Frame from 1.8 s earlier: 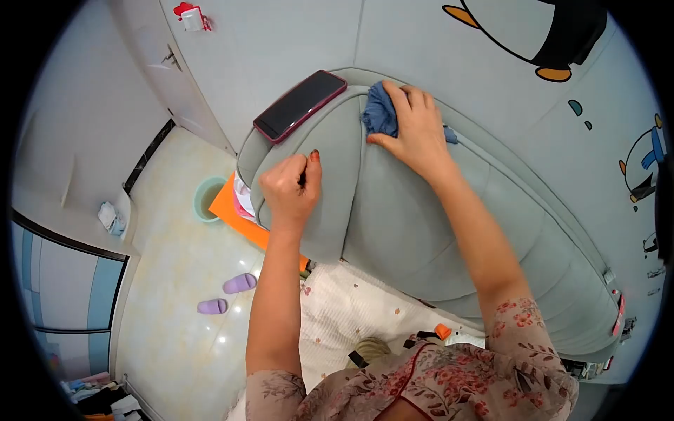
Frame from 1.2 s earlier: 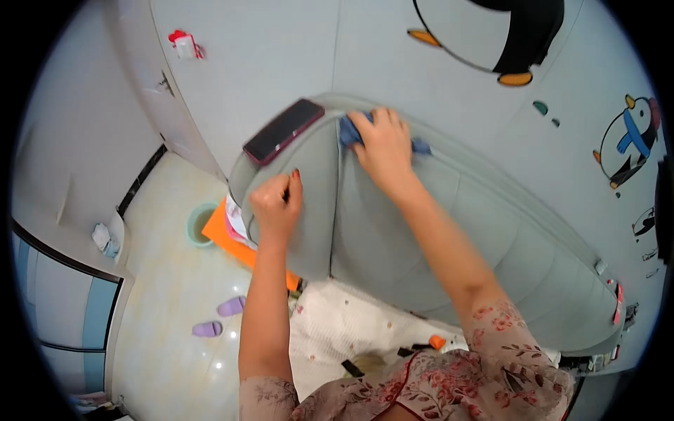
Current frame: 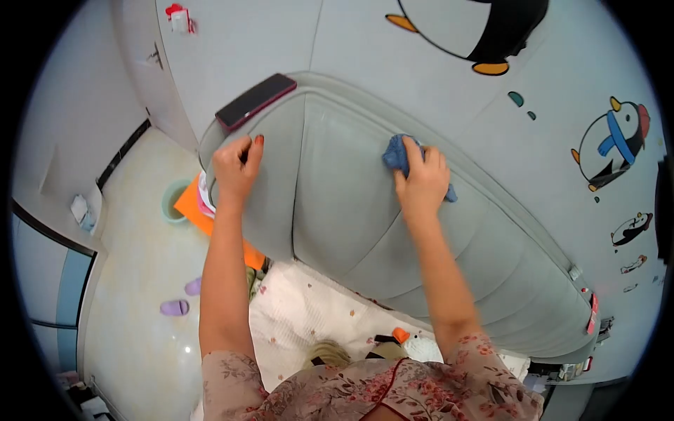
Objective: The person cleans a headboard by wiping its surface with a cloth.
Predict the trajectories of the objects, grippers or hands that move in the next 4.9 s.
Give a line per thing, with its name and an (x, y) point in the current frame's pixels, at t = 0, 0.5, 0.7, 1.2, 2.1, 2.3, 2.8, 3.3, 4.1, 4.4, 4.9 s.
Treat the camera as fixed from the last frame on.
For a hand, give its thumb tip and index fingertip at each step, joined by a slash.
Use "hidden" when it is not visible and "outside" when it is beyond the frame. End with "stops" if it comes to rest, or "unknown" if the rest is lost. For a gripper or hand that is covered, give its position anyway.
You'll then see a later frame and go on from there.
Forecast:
blue cloth: (403, 156) (383, 238) (396, 220) (383, 224) (325, 241) (297, 190) (307, 192) (323, 217) (364, 130) (400, 184) (359, 211)
left hand: (260, 138)/(246, 157) (261, 136)/(246, 158) (261, 138)/(246, 160) (264, 140)/(247, 161) (263, 142)/(248, 164) (257, 139)/(244, 160) (261, 138)/(247, 159) (261, 144)/(247, 164) (262, 140)/(246, 159) (265, 141)/(253, 163) (340, 229)/(342, 210)
right hand: (399, 174)/(406, 143) (395, 254)/(377, 232) (407, 231)/(387, 214) (392, 238)/(373, 232) (300, 259)/(291, 258) (313, 198)/(290, 184) (316, 195)/(296, 180) (314, 235)/(299, 225) (360, 141)/(358, 115) (406, 196)/(402, 173) (355, 222)/(352, 205)

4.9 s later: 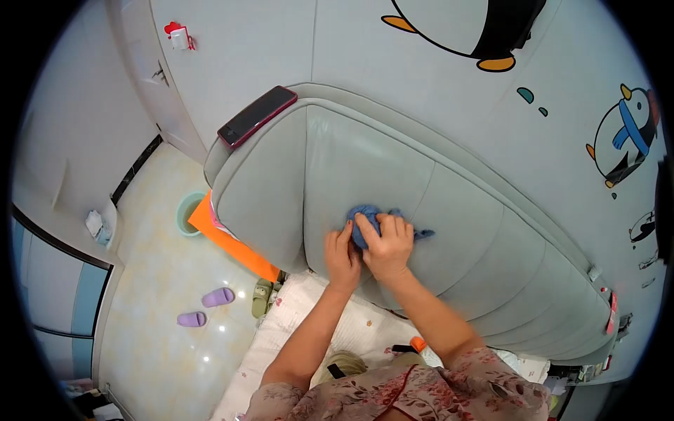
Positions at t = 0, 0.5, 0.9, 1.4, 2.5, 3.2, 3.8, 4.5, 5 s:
blue cloth: (368, 224) (399, 173) (341, 277) (293, 121) (292, 125) (223, 213) (235, 180) (324, 114) (332, 115)
left hand: (350, 242)/(351, 223) (352, 248)/(360, 240) (340, 283)/(343, 275) (268, 278)/(296, 279) (211, 204)/(227, 214) (206, 201)/(224, 207) (210, 204)/(225, 216) (202, 178)/(216, 188) (222, 169)/(229, 181)
right hand: (365, 235)/(360, 219) (402, 187)/(403, 154) (343, 282)/(336, 262) (289, 144)/(290, 108) (297, 131)/(293, 111) (234, 215)/(224, 204) (248, 181)/(234, 169) (322, 117)/(317, 102) (338, 122)/(338, 103)

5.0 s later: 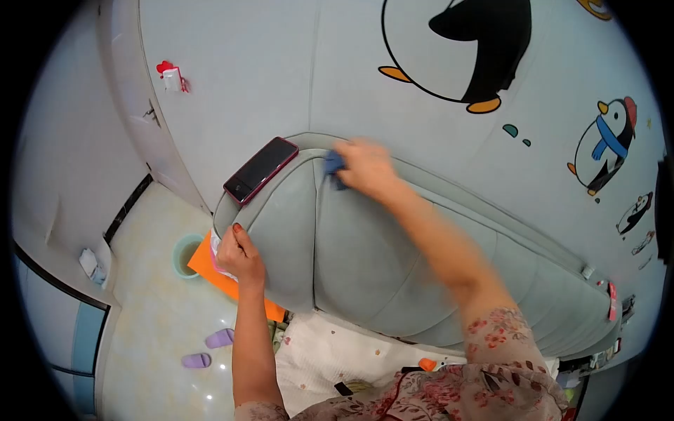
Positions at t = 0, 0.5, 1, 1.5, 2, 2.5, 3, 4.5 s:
blue cloth: (336, 167) (319, 166) (349, 176) (312, 257) (293, 262) (270, 270) (287, 195) (318, 314)
left hand: (236, 226)/(243, 237) (239, 226)/(245, 240) (237, 232)/(242, 243) (227, 232)/(238, 240) (295, 287)/(299, 271) (263, 287)/(259, 273) (239, 272)/(225, 260) (245, 299)/(239, 280)
right hand: (342, 174)/(340, 155) (320, 174)/(320, 153) (344, 185)/(348, 164) (323, 266)/(305, 246) (301, 274)/(291, 259) (275, 282)/(261, 267) (287, 204)/(282, 180) (324, 321)/(303, 315)

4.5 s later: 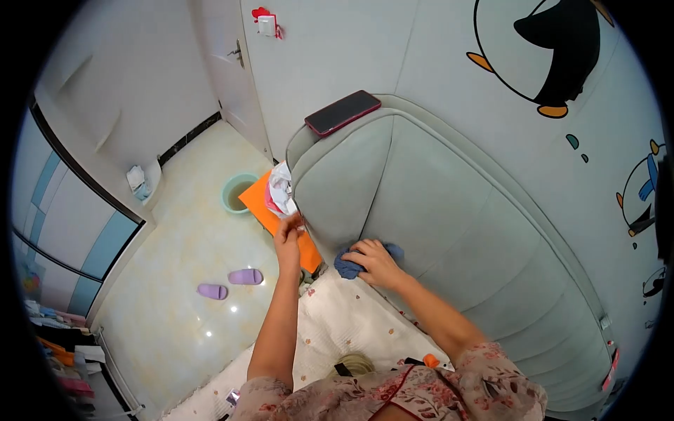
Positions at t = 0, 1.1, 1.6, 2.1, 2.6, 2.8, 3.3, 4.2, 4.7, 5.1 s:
blue cloth: (358, 262) (424, 318) (470, 341) (486, 376) (497, 410) (494, 408) outside hidden hidden hidden
left hand: (293, 228)/(294, 209) (336, 170)/(340, 156) (351, 168)/(342, 151) (409, 186)/(392, 159) (572, 293)/(559, 297) (569, 292)/(557, 295) (548, 279)/(538, 273) (542, 389)/(538, 397) unknown
right hand: (361, 271)/(344, 257) (421, 315)/(427, 300) (484, 337)/(483, 325) (500, 376)/(496, 359) (500, 418)/(506, 405) (497, 412)/(497, 402) outside unknown

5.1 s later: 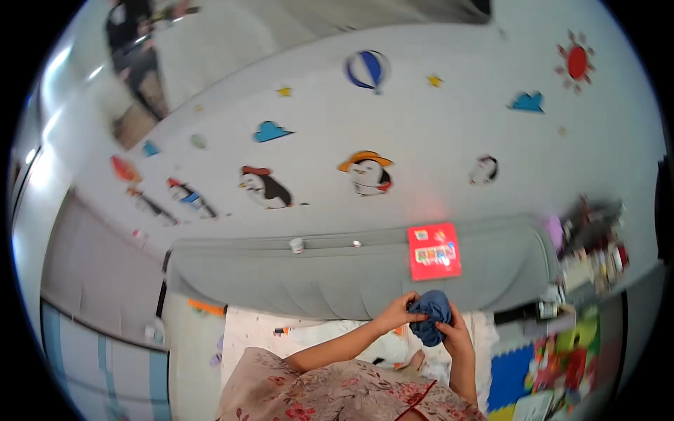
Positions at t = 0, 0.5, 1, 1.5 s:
blue cloth: (430, 317) (323, 292) (224, 285) (199, 268)
left hand: (425, 316)/(424, 302) (296, 281)/(311, 273) (217, 289)/(227, 278) (178, 262)/(199, 252)
right hand: (436, 326)/(440, 300) (342, 270)/(344, 273) (219, 259)/(217, 263) (192, 240)/(196, 238)

